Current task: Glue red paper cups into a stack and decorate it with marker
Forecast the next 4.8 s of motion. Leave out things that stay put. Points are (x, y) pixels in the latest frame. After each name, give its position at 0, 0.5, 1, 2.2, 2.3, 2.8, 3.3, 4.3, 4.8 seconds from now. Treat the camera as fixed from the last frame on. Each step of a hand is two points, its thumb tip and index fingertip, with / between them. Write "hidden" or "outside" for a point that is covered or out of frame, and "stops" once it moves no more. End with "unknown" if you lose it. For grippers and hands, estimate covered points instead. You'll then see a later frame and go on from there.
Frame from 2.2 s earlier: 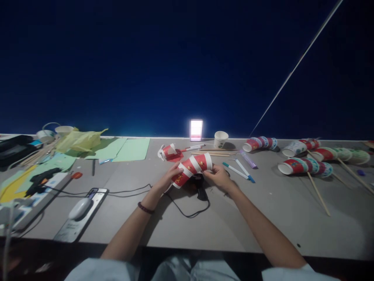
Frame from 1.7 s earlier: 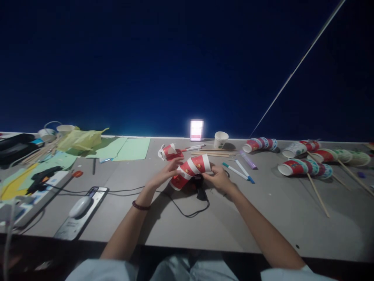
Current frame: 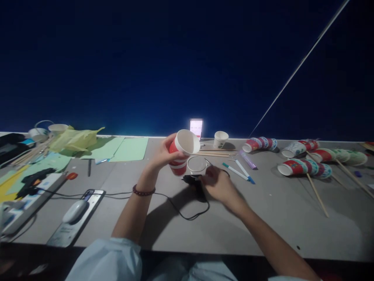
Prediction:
stack of red paper cups: (182, 151) (181, 151) (175, 148) (179, 153) stops
black hot glue gun: (195, 183) (196, 182) (224, 168) (217, 160) (217, 160) (218, 161) stops
left hand: (184, 155)/(186, 137) (182, 151)/(184, 136) (167, 135)/(177, 132) (175, 147)/(181, 135) (176, 149)/(182, 135) (179, 154)/(184, 138) (180, 156)/(186, 139) stops
right hand: (203, 177)/(207, 175) (196, 186)/(201, 188) (220, 185)/(218, 180) (204, 168)/(207, 173) (204, 169)/(207, 172) (206, 170)/(208, 176) (208, 171)/(214, 179) stops

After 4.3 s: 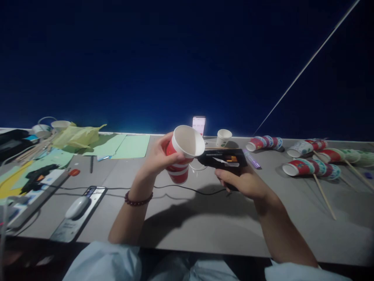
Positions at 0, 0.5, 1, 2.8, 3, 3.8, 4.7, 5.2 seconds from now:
stack of red paper cups: (183, 153) (183, 153) (180, 152) (180, 152) (181, 154) (184, 166) stops
black hot glue gun: (224, 161) (224, 160) (223, 158) (197, 173) (197, 173) (198, 182) stops
left hand: (182, 157)/(187, 136) (182, 157)/(188, 136) (173, 147)/(185, 131) (184, 148)/(184, 135) (186, 150)/(186, 137) (199, 163)/(202, 154) (199, 163)/(202, 155) (200, 161)/(201, 151)
right hand: (212, 170)/(220, 180) (211, 170)/(220, 181) (211, 166)/(211, 175) (194, 174)/(196, 170) (195, 176)/(199, 171) (210, 171)/(203, 162) (202, 176)/(201, 175) (203, 174)/(202, 175)

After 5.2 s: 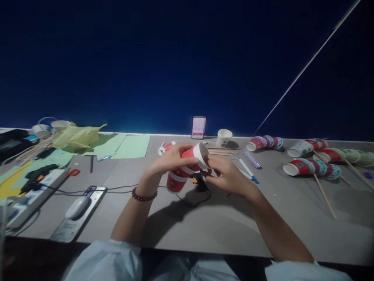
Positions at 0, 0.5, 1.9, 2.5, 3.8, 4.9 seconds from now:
stack of red paper cups: (187, 166) (187, 165) (198, 153) stops
left hand: (202, 160)/(202, 151) (201, 161)/(201, 151) (197, 167)/(198, 142) (200, 165)/(198, 142) (198, 166)/(198, 142) (200, 168)/(200, 140)
right hand: (204, 174)/(204, 174) (202, 168)/(200, 172) (207, 164)/(204, 161) (208, 162)/(205, 161) (207, 163)/(208, 164) (204, 166)/(206, 166)

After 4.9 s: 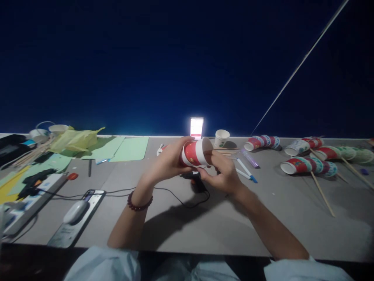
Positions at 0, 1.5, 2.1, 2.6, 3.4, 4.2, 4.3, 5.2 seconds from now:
stack of red paper cups: (195, 154) (200, 154) (192, 154) (179, 176) (171, 202) (184, 184) (184, 186) (186, 192)
black hot glue gun: (196, 182) (196, 182) (196, 182) (198, 179) (231, 186) (245, 218) (242, 220) (226, 223)
left hand: (196, 169)/(196, 141) (197, 168)/(202, 137) (197, 165)/(191, 140) (186, 176)/(176, 155) (163, 196)/(171, 184) (189, 200)/(179, 175) (188, 203)/(178, 177) unknown
right hand: (200, 167)/(203, 167) (208, 166)/(212, 140) (222, 153)/(222, 146) (195, 186)/(199, 182) (229, 199)/(226, 190) (237, 225)/(240, 224) (235, 227)/(239, 224) (223, 230)/(227, 240)

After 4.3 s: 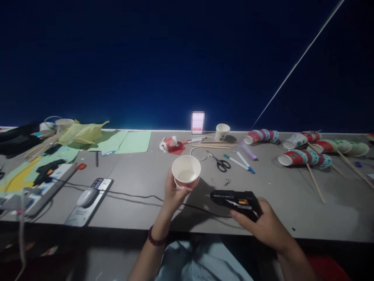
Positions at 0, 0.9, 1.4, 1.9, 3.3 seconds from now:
stack of red paper cups: (186, 173) (188, 179) (189, 182) (190, 184) (187, 180)
black hot glue gun: (238, 202) (223, 202) (220, 199) (219, 200) (216, 214)
right hand: (232, 208)/(236, 207) (221, 209)/(225, 217) (220, 209)/(223, 214) (222, 211)/(225, 216) (224, 214)/(216, 208)

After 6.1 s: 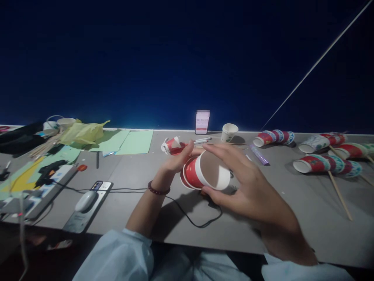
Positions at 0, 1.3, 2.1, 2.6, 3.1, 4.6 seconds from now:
stack of red paper cups: (203, 171) (206, 164) (223, 150) (219, 148) (220, 146) (199, 159)
left hand: (194, 138)/(201, 136) (194, 130)/(197, 135) (220, 159)/(215, 131) (217, 154)/(213, 133) (217, 155)/(213, 127) (197, 163)/(202, 151)
right hand: (206, 183)/(201, 146) (202, 176)/(211, 144) (211, 162)/(248, 134) (208, 158)/(240, 135) (209, 154)/(239, 133) (208, 167)/(213, 156)

